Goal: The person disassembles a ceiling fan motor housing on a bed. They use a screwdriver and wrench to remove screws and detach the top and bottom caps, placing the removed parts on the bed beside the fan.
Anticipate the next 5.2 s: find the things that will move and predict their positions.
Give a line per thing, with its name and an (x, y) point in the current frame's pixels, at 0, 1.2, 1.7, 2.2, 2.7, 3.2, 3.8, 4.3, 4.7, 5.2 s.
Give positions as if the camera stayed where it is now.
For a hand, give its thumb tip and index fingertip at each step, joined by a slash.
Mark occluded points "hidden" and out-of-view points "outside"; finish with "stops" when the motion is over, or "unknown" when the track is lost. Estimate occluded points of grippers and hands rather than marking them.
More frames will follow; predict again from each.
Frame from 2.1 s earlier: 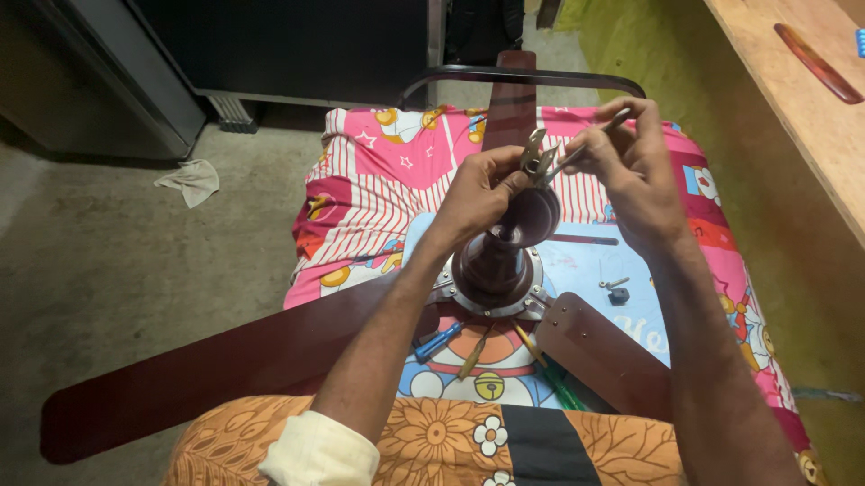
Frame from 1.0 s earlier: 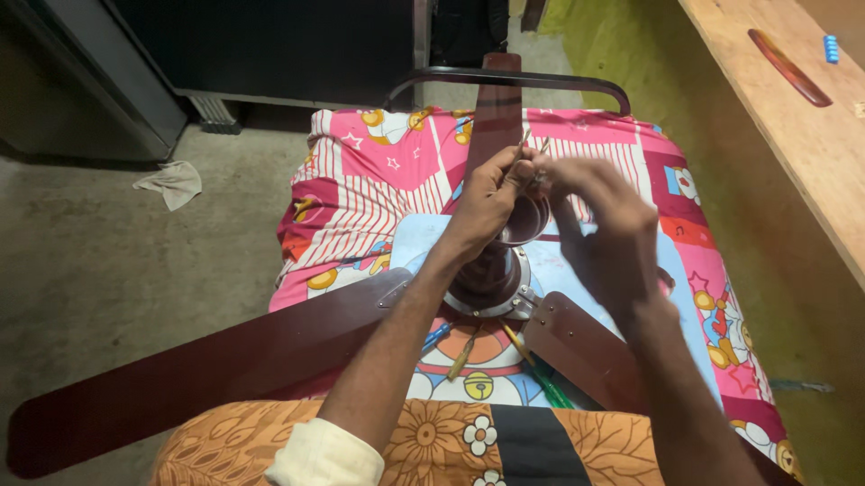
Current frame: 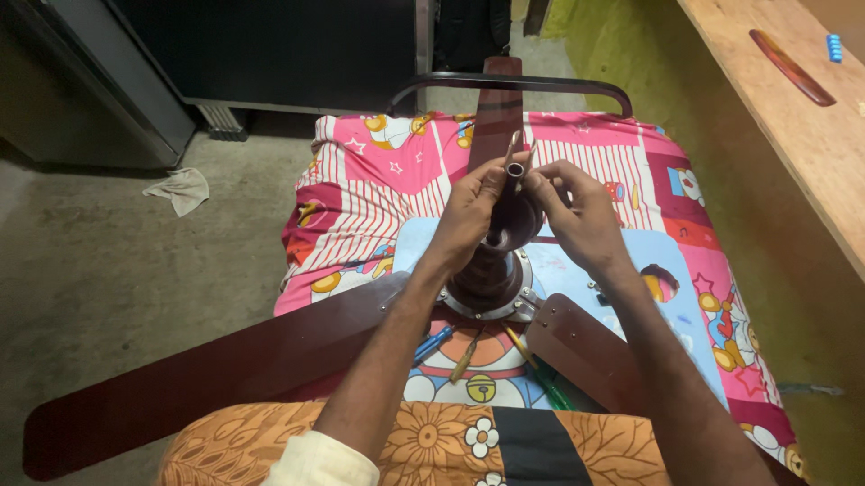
small steel wrench: (565, 193) (571, 184) (576, 187) (588, 186) (591, 194) (568, 187) (565, 165) (512, 240) (586, 188) (563, 175)
left hand: (496, 166)/(526, 158) (495, 155)/(494, 180) (495, 166)/(503, 166) (496, 172)/(497, 176) (506, 187)/(501, 128) (519, 194)/(528, 166) (521, 189)/(528, 171) (520, 188)/(527, 167) (519, 186)/(527, 172) (518, 188)/(527, 175)
right hand: (531, 180)/(524, 182) (541, 175)/(534, 176) (541, 173)/(530, 174) (540, 184)/(540, 173) (568, 187)/(567, 189) (603, 171)/(587, 176) (593, 141)/(581, 147) (537, 268)/(527, 252) (618, 179)/(612, 173) (590, 158)/(583, 150)

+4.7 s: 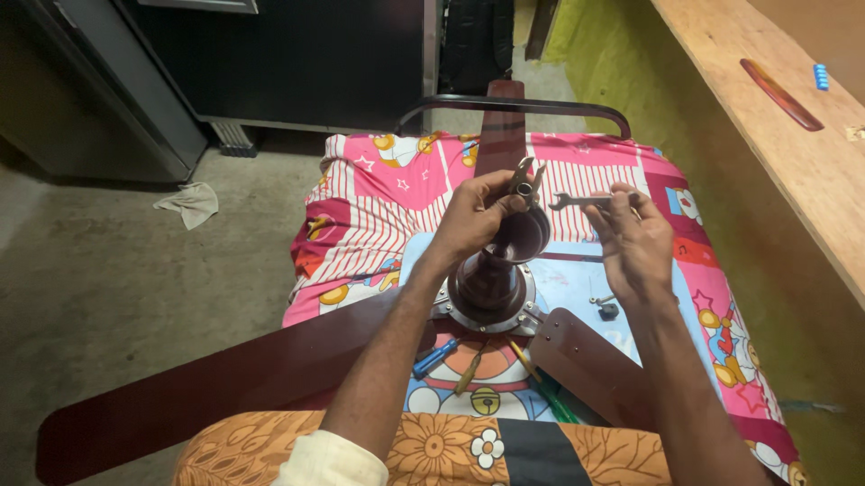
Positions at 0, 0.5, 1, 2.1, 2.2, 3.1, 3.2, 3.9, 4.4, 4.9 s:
small steel wrench: (589, 201) (567, 189) (524, 248) (602, 197) (599, 197) (585, 205) (587, 203) (577, 191) (569, 197) (565, 205)
right hand: (620, 193)/(614, 187) (593, 173)/(586, 165) (548, 249)/(537, 229) (554, 204)/(557, 192) (557, 195)/(556, 197) (546, 198)/(543, 202) (542, 200)/(541, 198) (598, 171)/(587, 179) (605, 180)/(590, 185) (551, 219)/(548, 207)

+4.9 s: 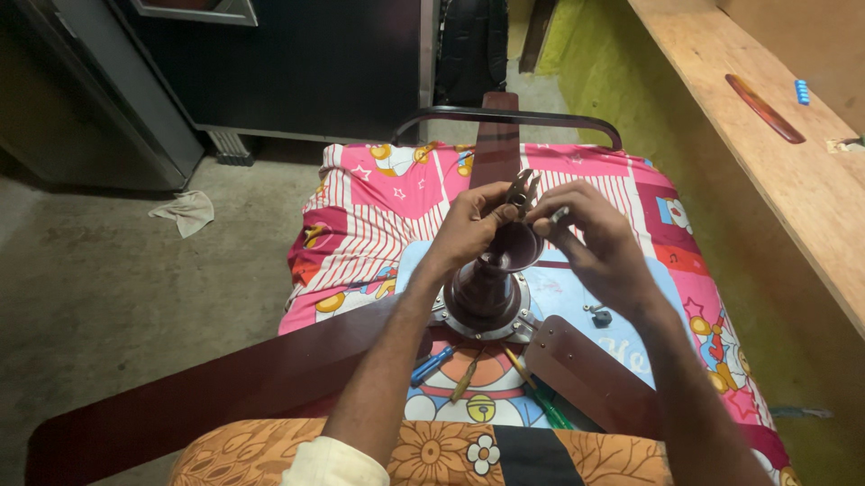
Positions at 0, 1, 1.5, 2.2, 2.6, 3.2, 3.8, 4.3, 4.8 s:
small steel wrench: (558, 216) (569, 207) (570, 209) (572, 222) (574, 229) (572, 224) stops
metal shackle plate: (519, 184) (520, 176) (517, 178) (523, 184) (523, 189) (514, 208) (505, 228) stops
left hand: (520, 207)/(529, 194) (522, 204)/(521, 178) (506, 192)/(511, 187) (512, 186)/(503, 202) (515, 186)/(503, 213) (513, 192)/(508, 198) (514, 176)/(504, 221) (508, 190)/(506, 192) (515, 191)/(503, 203)
right hand: (545, 229)/(542, 218) (542, 204)/(537, 196) (538, 208)/(539, 196) (541, 215)/(540, 200) (541, 220)/(542, 206) (543, 218)/(541, 204) (540, 220)/(538, 207) (536, 212)/(533, 196) (538, 212)/(542, 198)

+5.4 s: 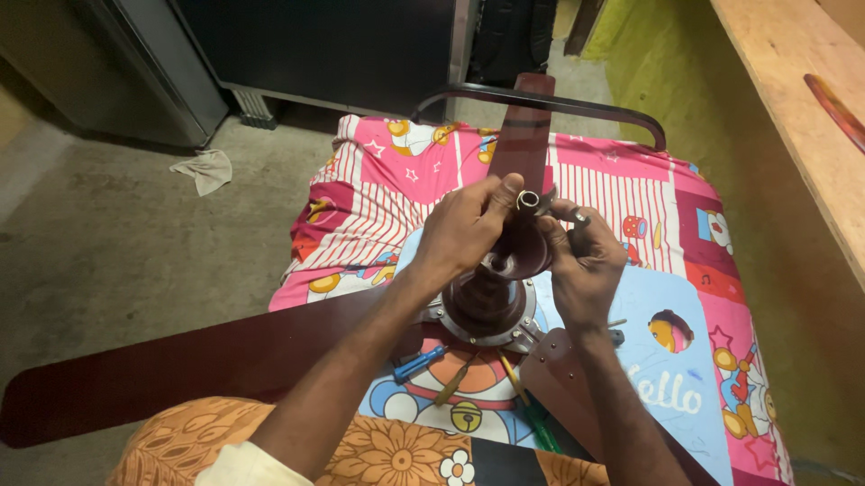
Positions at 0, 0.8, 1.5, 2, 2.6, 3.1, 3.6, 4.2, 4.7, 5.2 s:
small steel wrench: (578, 229) (580, 231) (582, 221) (579, 213) (575, 218) (562, 219) (628, 289) (640, 323) (644, 323) (654, 297)
metal shackle plate: (546, 201) (527, 235) (520, 217) (520, 217) (520, 217) (512, 221) (520, 218) stops
small steel nut: hidden hidden (536, 208) (528, 207) (526, 209) hidden hidden hidden hidden (622, 337)
left hand: (516, 179)/(500, 216) (513, 171)/(498, 196) (496, 187)/(505, 183) (498, 195)/(492, 197) (491, 190)/(489, 195) (500, 206)/(506, 196) (500, 209)/(507, 192) (504, 207)/(511, 191) stops
right hand: (545, 221)/(547, 209) (541, 222)/(546, 200) (549, 227)/(549, 204) (540, 212)/(542, 200) (537, 216)/(535, 202) (522, 217)/(527, 198) (601, 295)/(601, 284) (628, 339)/(633, 329) (631, 340)/(635, 328) (623, 299)/(629, 284)

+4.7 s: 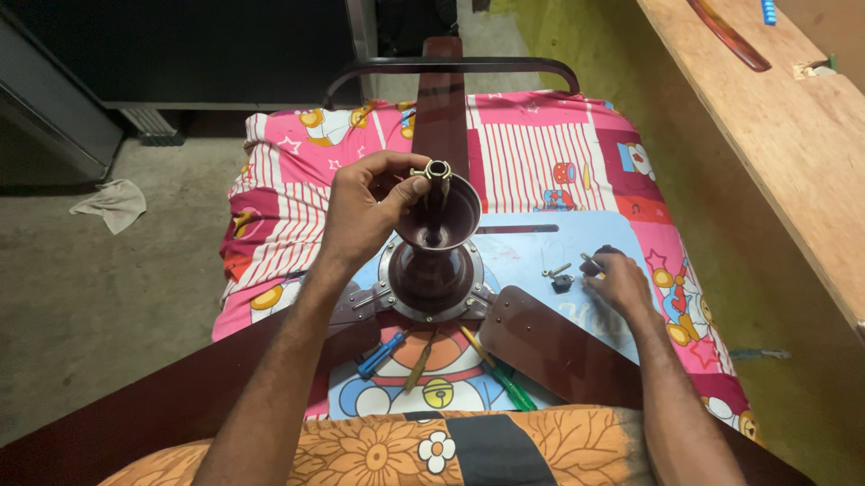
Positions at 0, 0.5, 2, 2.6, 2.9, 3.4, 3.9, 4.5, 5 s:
small steel wrench: (593, 263) (596, 237) (602, 260) (580, 269) (489, 278) (375, 378) (457, 251) (469, 183) (442, 171)
metal shackle plate: (445, 189) (445, 189) (595, 275) (583, 296) (576, 309) stops
metal shackle plate: (424, 190) hidden hidden hidden (418, 193) (404, 192) (404, 192) (419, 200) (406, 198)
steel bolt: (420, 173) (423, 175) (422, 175) (421, 175) (415, 172) (400, 176) (400, 176) (417, 179) (403, 174)
left hand: (424, 182)/(429, 164) (430, 182)/(436, 165) (428, 186)/(433, 169) (428, 183)/(433, 165) (427, 180)/(430, 159) (319, 139)/(361, 132) (335, 200)/(361, 177) (417, 185)/(424, 168) (399, 174)/(405, 162)
right hand: (585, 282)/(587, 270) (568, 246)/(571, 229) (577, 274)/(584, 262) (566, 290)/(576, 266) (471, 276)/(451, 274) (368, 345)/(347, 367) (436, 261)/(429, 226) (432, 195)/(433, 160) (407, 190)/(407, 160)

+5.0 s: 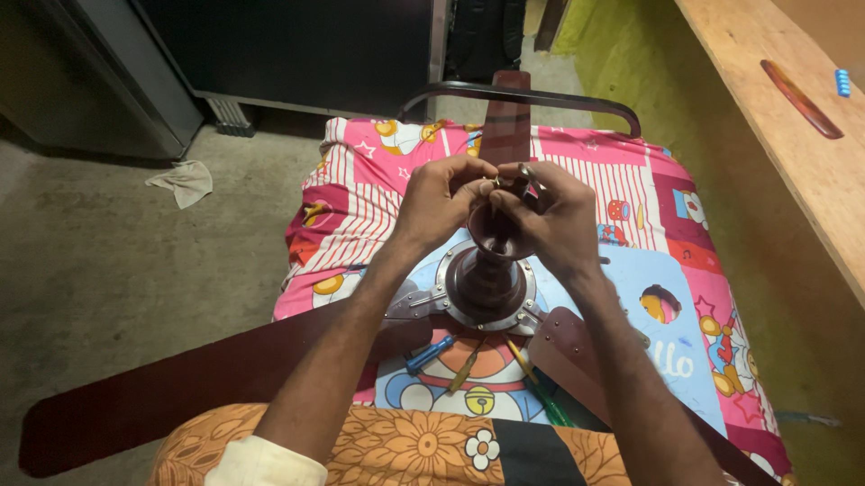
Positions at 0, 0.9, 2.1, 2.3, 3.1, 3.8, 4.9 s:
small steel wrench: (532, 184) (523, 324) (534, 320) (534, 320) (651, 297) (636, 285) (620, 284)
metal shackle plate: (493, 204) (480, 340) (512, 326) (514, 324) (623, 304) hidden hidden
steel bolt: (496, 182) (485, 321) (496, 332) (497, 331) (570, 315) hidden (594, 277)
left hand: (487, 182)/(493, 172) (481, 316)/(487, 316) (502, 340)/(499, 325) (500, 339)/(496, 324) (582, 321)/(577, 303) (538, 367)/(544, 357) (582, 269)/(583, 268)
right hand: (497, 197)/(502, 170) (490, 327)/(492, 315) (515, 324)/(509, 326) (514, 323)/(509, 326) (626, 288)/(619, 299) (618, 276)/(612, 286) (594, 281)/(592, 275)

